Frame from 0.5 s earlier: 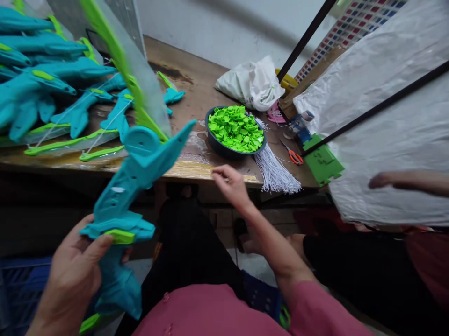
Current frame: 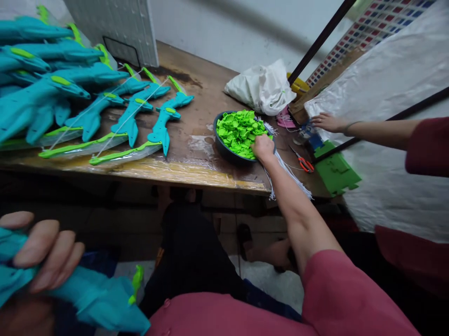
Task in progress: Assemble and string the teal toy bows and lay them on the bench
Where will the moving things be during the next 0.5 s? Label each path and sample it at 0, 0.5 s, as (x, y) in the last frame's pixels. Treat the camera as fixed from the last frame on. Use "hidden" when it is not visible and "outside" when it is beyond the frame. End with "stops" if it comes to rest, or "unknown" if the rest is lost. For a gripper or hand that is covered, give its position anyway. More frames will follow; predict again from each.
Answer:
teal toy bow with green limbs: (25, 261) outside

